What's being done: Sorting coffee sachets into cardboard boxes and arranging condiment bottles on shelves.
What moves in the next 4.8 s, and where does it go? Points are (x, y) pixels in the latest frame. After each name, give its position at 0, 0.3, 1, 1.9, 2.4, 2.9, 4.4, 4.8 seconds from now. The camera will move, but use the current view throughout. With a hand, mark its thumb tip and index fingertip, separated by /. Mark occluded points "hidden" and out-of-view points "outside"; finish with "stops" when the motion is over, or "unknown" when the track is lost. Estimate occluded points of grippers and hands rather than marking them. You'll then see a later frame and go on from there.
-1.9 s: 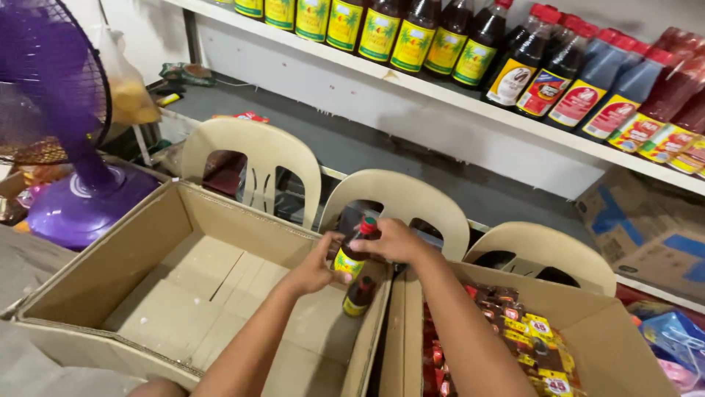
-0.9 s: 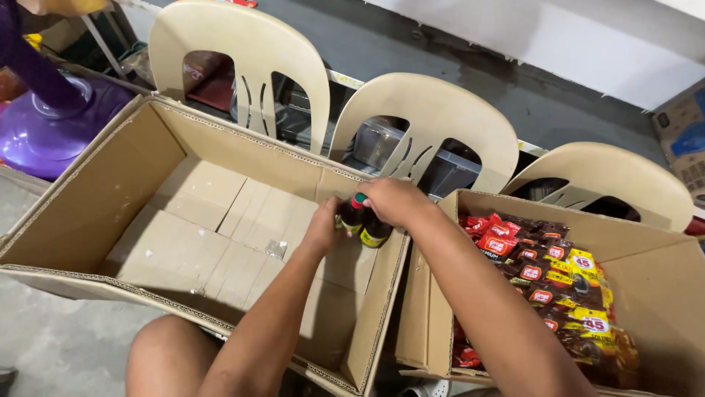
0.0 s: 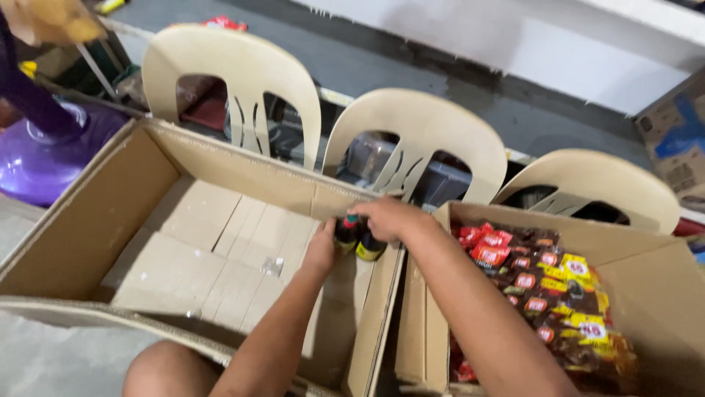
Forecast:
yellow-label vinegar bottle with red cap: (347, 233) (347, 234) (325, 242) stops
left hand: (340, 246)/(336, 218) (345, 250)/(333, 221) (343, 270)/(330, 250) outside outside outside outside outside
right hand: (371, 222)/(350, 213) (372, 224)/(349, 213) (371, 226)/(346, 209) outside outside outside outside outside

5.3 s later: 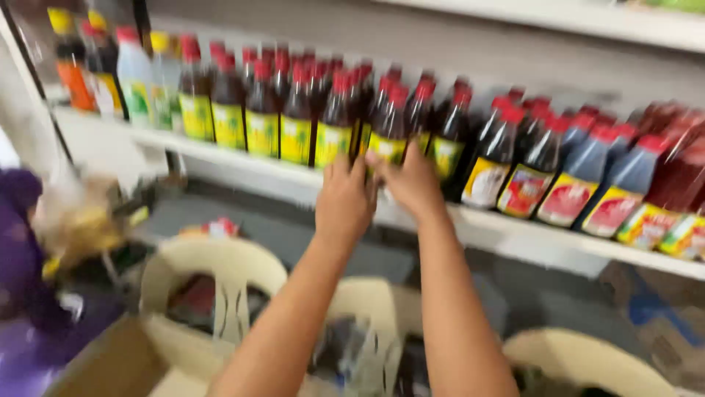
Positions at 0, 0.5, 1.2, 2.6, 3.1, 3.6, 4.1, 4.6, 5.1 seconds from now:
yellow-label vinegar bottle with red cap: (389, 135) (367, 241) outside outside outside outside outside outside hidden
left hand: (377, 177)/(365, 163) (354, 291)/(333, 226) outside/(298, 390) outside outside outside outside outside (400, 209)/(408, 196)
right hand: (370, 142)/(394, 134) (347, 267)/(375, 232) (307, 387)/(315, 377) outside outside outside outside outside (417, 246)/(419, 212)

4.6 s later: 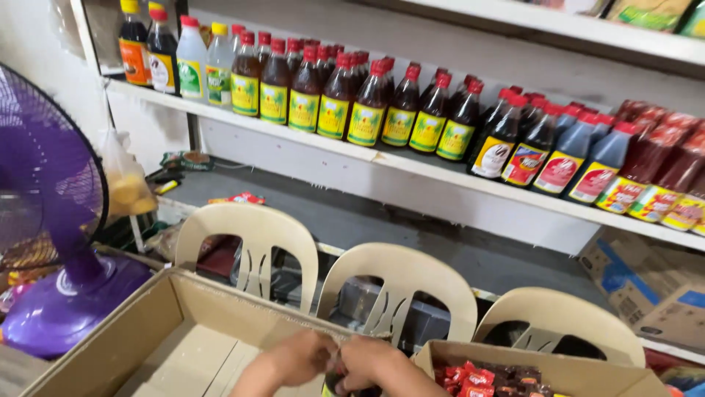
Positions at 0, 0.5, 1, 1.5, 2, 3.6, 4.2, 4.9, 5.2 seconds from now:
yellow-label vinegar bottle with red cap: (334, 380) hidden hidden hidden hidden hidden hidden outside outside
yellow-label vinegar bottle with red cap: (459, 124) (459, 124) (459, 124) (454, 159) (454, 151) (335, 345) outside outside outside
left hand: (328, 369)/(333, 356) (433, 165)/(440, 154) (447, 160)/(442, 152) (444, 160)/(442, 151) (451, 157)/(439, 145) (312, 349)/(322, 335) unknown
right hand: (347, 395)/(355, 378) (445, 196)/(450, 167) (451, 133)/(458, 110) (461, 115)/(482, 71) (446, 131)/(471, 89) (344, 348)/(340, 322) outside/(331, 389) outside/(334, 394) outside/(334, 395)

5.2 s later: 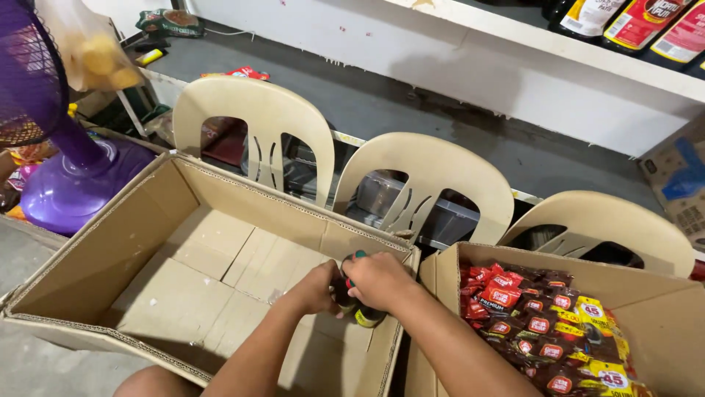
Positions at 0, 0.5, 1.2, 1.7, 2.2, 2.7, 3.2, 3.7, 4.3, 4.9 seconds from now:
yellow-label vinegar bottle with red cap: outside outside outside outside outside outside outside outside outside (403, 144)
left hand: (341, 315)/(337, 280) (341, 317)/(340, 279) (340, 319)/(339, 280) (377, 151)/(388, 143) outside (482, 2)/outside outside outside outside (380, 146)/(390, 141)
right hand: (351, 294)/(354, 273) (351, 294)/(356, 280) (348, 295)/(353, 278) (435, 98)/(442, 88) outside outside outside outside outside (434, 131)/(403, 128)

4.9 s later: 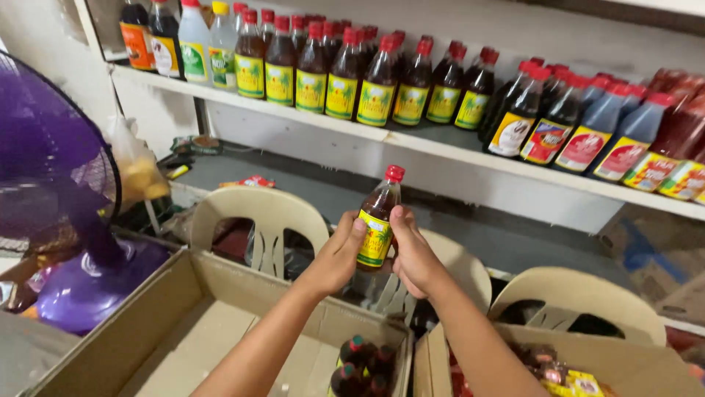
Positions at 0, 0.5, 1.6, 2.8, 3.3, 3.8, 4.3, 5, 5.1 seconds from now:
yellow-label vinegar bottle with red cap: (378, 221) (346, 315) (333, 335) (329, 340) (327, 343) (325, 331) hidden hidden hidden
left hand: (360, 223)/(369, 220) (348, 320)/(345, 303) (333, 358)/(337, 326) (331, 365)/(328, 336) (324, 356)/(325, 325) (342, 246)/(340, 232) (405, 146)/(414, 119) (431, 126)/(424, 95) (431, 127)/(423, 97)
right hand: (399, 210)/(379, 209) (357, 304)/(354, 300) (336, 339)/(338, 322) (335, 343)/(338, 330) (328, 326)/(336, 318) (350, 243)/(352, 241) (421, 123)/(436, 115) (412, 140)/(417, 115) (411, 141)/(422, 116)

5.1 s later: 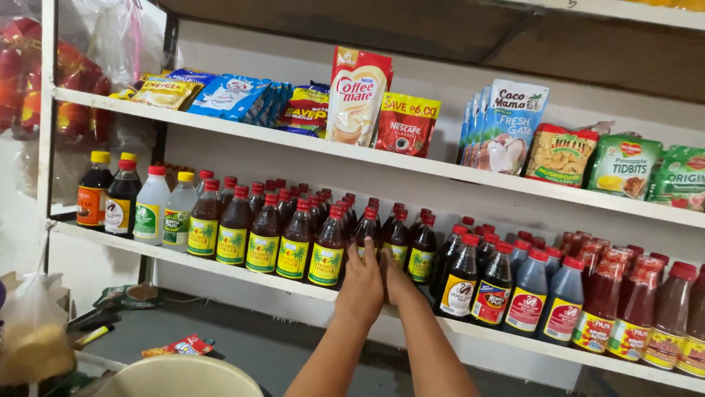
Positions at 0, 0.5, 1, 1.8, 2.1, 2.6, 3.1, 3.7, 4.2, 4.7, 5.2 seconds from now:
yellow-label vinegar bottle with red cap: (367, 235) (370, 239) (375, 247) (390, 248) (389, 256) (388, 256) (390, 255) (362, 299) outside outside outside
left hand: (376, 267)/(367, 240) (372, 272)/(369, 240) (367, 264)/(359, 238) (377, 269)/(373, 236) (378, 268)/(374, 242) (379, 269)/(371, 244) (380, 266)/(372, 242) (350, 297)/(351, 268) outside outside outside
right hand: (361, 277)/(371, 252) (361, 275)/(376, 254) (364, 275)/(376, 247) (378, 251)/(391, 237) (402, 241)/(395, 238) (409, 241)/(390, 237) (408, 237)/(390, 235) (393, 283)/(371, 271) outside/(291, 389) outside outside

